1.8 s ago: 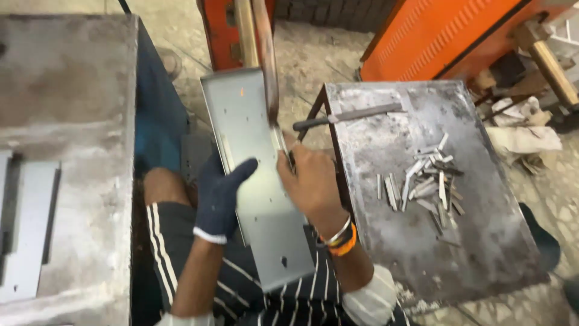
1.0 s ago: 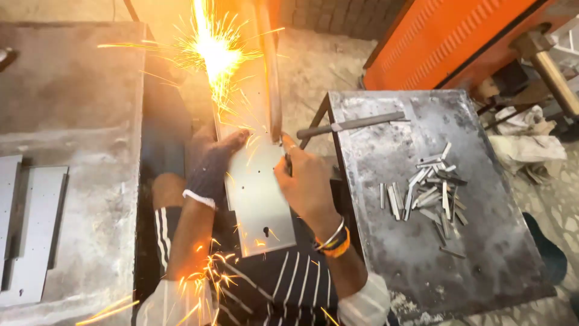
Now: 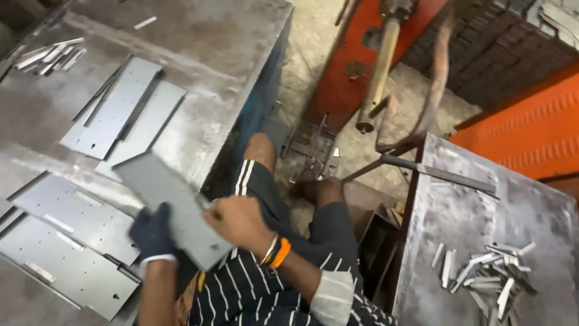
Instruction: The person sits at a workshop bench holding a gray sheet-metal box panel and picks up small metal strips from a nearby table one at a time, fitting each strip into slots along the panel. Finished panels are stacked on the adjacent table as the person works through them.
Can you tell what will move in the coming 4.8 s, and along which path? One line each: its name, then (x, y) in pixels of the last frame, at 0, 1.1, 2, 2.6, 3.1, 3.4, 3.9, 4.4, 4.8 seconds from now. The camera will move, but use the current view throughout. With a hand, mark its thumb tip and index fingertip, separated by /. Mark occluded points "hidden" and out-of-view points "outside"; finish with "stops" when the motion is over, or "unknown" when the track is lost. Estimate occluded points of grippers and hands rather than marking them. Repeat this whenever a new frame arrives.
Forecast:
gray sheet-metal panel: (172, 210) (120, 207) stops
gray sheet-metal panel: (147, 127) (149, 137) (230, 99) (322, 199) (322, 196) (332, 196) (333, 196) (328, 190) (324, 188)
small flat metal gauge piece: (204, 203) (207, 194) (308, 179) (425, 240) (418, 231) (413, 225) (362, 199) hidden hidden
small metal strip: (438, 255) (438, 255) (438, 255) (438, 255) (434, 242) (419, 204) (336, 187) (327, 180) (324, 177)
left hand: (166, 205)/(162, 205) (204, 162)/(164, 133) (225, 99)/(219, 102) (300, 168)/(314, 172) (301, 170)/(309, 176) (312, 179)/(316, 182) (318, 187)/(320, 186) (311, 181)/(313, 178) (307, 178)/(310, 175)
right hand: (207, 213)/(220, 217) (210, 200)/(208, 195) (311, 185)/(305, 179) (414, 230)/(420, 237) (428, 250)/(435, 254) (402, 215)/(405, 219) (353, 192)/(360, 204) (556, 223)/(564, 192) (482, 194)/(481, 172)

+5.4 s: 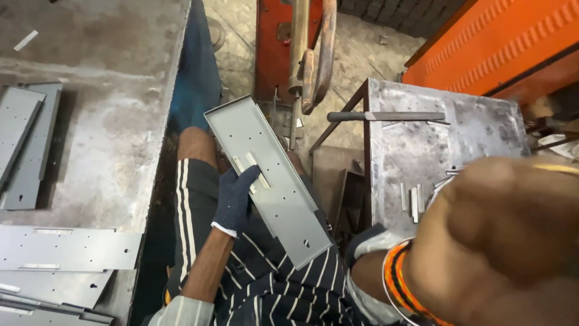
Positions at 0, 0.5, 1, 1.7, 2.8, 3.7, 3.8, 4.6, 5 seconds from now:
gray sheet-metal panel: (268, 181) (263, 181) (281, 180) (292, 181) (309, 160) (308, 127) (310, 123) (309, 139) (272, 159)
small flat metal gauge piece: hidden (278, 155) (270, 168) (308, 170) (333, 154) (333, 153) (332, 152) hidden hidden
small metal strip: (258, 170) (257, 170) (267, 164) (305, 155) (335, 131) (338, 118) (337, 115) (335, 119) (291, 131)
left hand: (254, 171)/(260, 167) (254, 170)/(260, 165) (259, 167)/(262, 168) (277, 175)/(277, 166) (294, 141)/(294, 128) (294, 104)/(296, 93) (294, 101)/(296, 89) (287, 120)/(289, 108) (253, 138)/(250, 126)
right hand: (337, 141)/(331, 126) (274, 155)/(277, 152) (272, 178)/(272, 162) (303, 169)/(308, 153) (325, 151)/(329, 129) (326, 156)/(330, 125) (325, 150)/(331, 120) (324, 163)/(329, 140) (278, 149)/(293, 160)

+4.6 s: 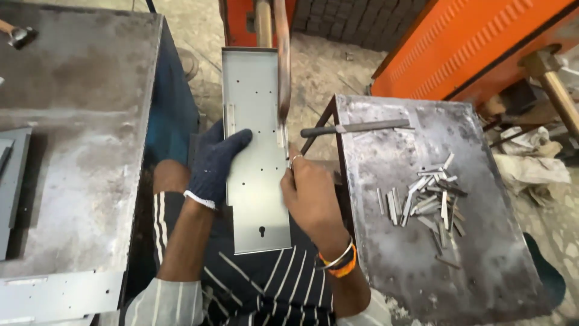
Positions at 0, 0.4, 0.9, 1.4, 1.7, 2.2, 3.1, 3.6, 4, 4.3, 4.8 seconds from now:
gray sheet-metal panel: (257, 152) (223, 167) (155, 186) (53, 296) outside (37, 325) outside stops
gray sheet-metal panel: hidden outside outside outside outside outside (11, 191) (33, 187) (53, 174) (56, 170) (102, 159)
gray sheet-metal panel: hidden hidden hidden outside outside outside outside outside outside outside (55, 185)
gray sheet-metal panel: hidden hidden hidden outside outside outside outside (22, 233) (52, 217) (54, 210) (99, 200)
small flat metal gauge piece: hidden hidden (174, 172) (133, 250) (128, 259) (129, 252) (140, 242) (139, 242) (139, 243) (127, 222) hidden
small metal strip: (282, 131) (246, 145) (169, 160) (52, 270) (21, 319) hidden hidden hidden hidden hidden hidden
left hand: (246, 137)/(249, 126) (217, 159)/(213, 147) (148, 185)/(142, 183) (25, 306)/(26, 310) outside (24, 313)/outside (9, 190)/outside (47, 190)/outside (63, 174)/(23, 182) (69, 169)/(27, 176) (84, 171)/(73, 166)
right hand: (286, 172)/(289, 150) (243, 165)/(261, 174) (182, 183)/(186, 183) (126, 251)/(129, 249) (121, 258)/(124, 255) (123, 255)/(124, 253) (135, 242)/(138, 244) (133, 247)/(138, 246) (131, 248)/(137, 246) (113, 223)/(126, 230) (127, 166)/(130, 175)

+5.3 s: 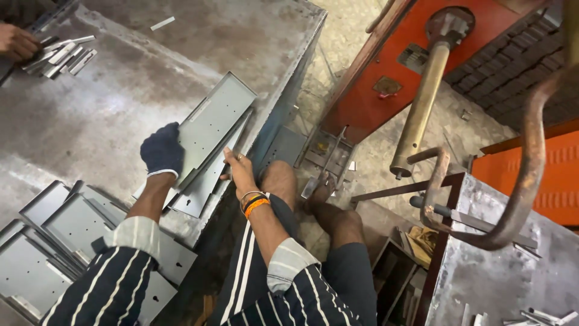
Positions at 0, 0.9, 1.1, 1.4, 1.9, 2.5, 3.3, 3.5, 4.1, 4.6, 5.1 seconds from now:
gray sheet-metal panel: (199, 138) (299, 223) (351, 248) (380, 268) (384, 277) (400, 288) (443, 306) (452, 305) (441, 307) (456, 256) (451, 271)
small flat metal gauge piece: hidden hidden hidden hidden (387, 266) (401, 267) (429, 268) (438, 266) (425, 263) (430, 248) hidden
small metal strip: (461, 324) (461, 324) (461, 324) (448, 293) (393, 266) (407, 289) (467, 280) (481, 274) (459, 271) (481, 248) (475, 258)
left hand: (174, 134)/(178, 126) (269, 186)/(277, 177) (322, 209)/(323, 202) (347, 227)/(348, 222) (351, 246)/(352, 241) (347, 248)/(347, 245) (386, 268)/(383, 238) (393, 256)/(392, 228) (397, 253)/(396, 225) (401, 203)/(402, 188) (390, 215)/(389, 201)
right hand: (227, 149)/(222, 154) (349, 248)/(351, 259) (400, 280)/(401, 290) (441, 293)/(449, 300) (381, 261)/(388, 261) (375, 274)/(380, 258) (423, 265)/(439, 244) (431, 259)/(443, 238) (422, 255)/(431, 255) (427, 251)/(439, 226) (420, 265)/(434, 237)

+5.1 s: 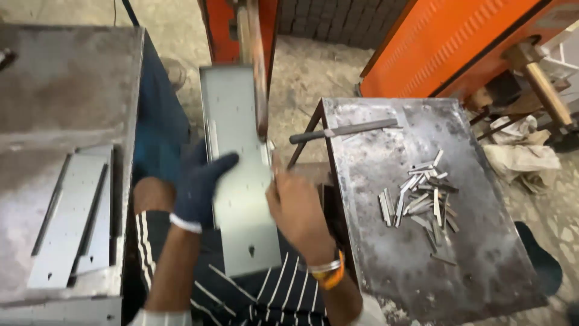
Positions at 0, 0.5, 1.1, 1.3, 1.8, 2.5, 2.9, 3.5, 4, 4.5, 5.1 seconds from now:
gray sheet-metal panel: (240, 170) (220, 196) outside outside outside outside outside hidden hidden hidden hidden
gray sheet-metal panel: (68, 220) (68, 220) (68, 220) (68, 220) (72, 225) (82, 194) (164, 230) (274, 219) (282, 222) (288, 226) (289, 229)
small flat metal gauge piece: hidden hidden (130, 293) (128, 296) (135, 237) (159, 222) (227, 200) (384, 214) hidden hidden hidden
small metal strip: (266, 152) (243, 163) outside outside outside outside outside hidden hidden hidden hidden
pile of small metal strips: (425, 195) (425, 195) (425, 195) (425, 195) (425, 195) (425, 195) (425, 195) (425, 195) (427, 189) (418, 187) (414, 175)
left hand: (234, 160)/(233, 150) (214, 181)/(209, 168) outside outside (99, 238)/(86, 226) (61, 201)/(54, 197) (132, 207)/(156, 184) (260, 197)/(268, 196) (269, 200)/(276, 203) (274, 204)/(279, 209) (277, 206)/(281, 210)
right hand: (272, 184)/(274, 158) (240, 177)/(258, 185) (133, 291)/(135, 291) (126, 295)/(128, 294) (139, 242)/(136, 236) (162, 226)/(158, 223) (231, 211)/(228, 202) (380, 208)/(376, 212) (419, 209)/(431, 197) (391, 197)/(409, 184) (381, 181)/(386, 174)

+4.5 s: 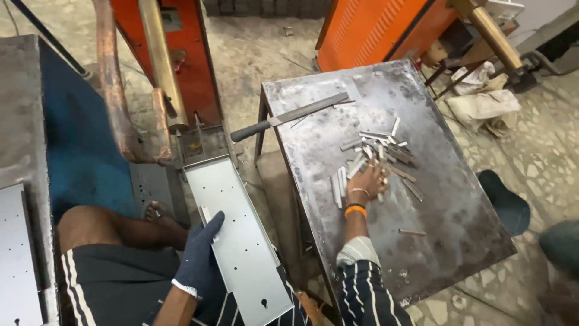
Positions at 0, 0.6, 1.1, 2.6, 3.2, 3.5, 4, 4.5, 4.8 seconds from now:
gray sheet-metal panel: (239, 237) (240, 241) (238, 244) (178, 248) (159, 253) (146, 237) (154, 232) (156, 229) (135, 205)
small flat metal gauge piece: hidden hidden hidden (184, 228) (208, 219) (207, 199) (204, 190) (208, 186) (204, 194)
small metal strip: hidden (314, 181) (320, 177) (176, 227) (191, 202) (185, 179) (188, 177) (191, 166) (181, 167)
pile of small metal strips: (380, 158) (370, 150) (367, 155) stops
left hand: (219, 216)/(229, 217) (222, 217)/(232, 218) (218, 218)/(229, 215) (190, 228)/(196, 220) (174, 238)/(180, 226) (174, 234)/(168, 206) (170, 224)/(169, 200) (167, 221)/(165, 195) (146, 190)/(147, 168)
right hand: (358, 171)/(375, 154) (342, 158)/(346, 150) (325, 183)/(328, 180) (190, 235)/(183, 221) (200, 216)/(201, 194) (192, 194)/(193, 172) (188, 185)/(190, 166) (192, 182)/(203, 174) (190, 193)/(190, 160)

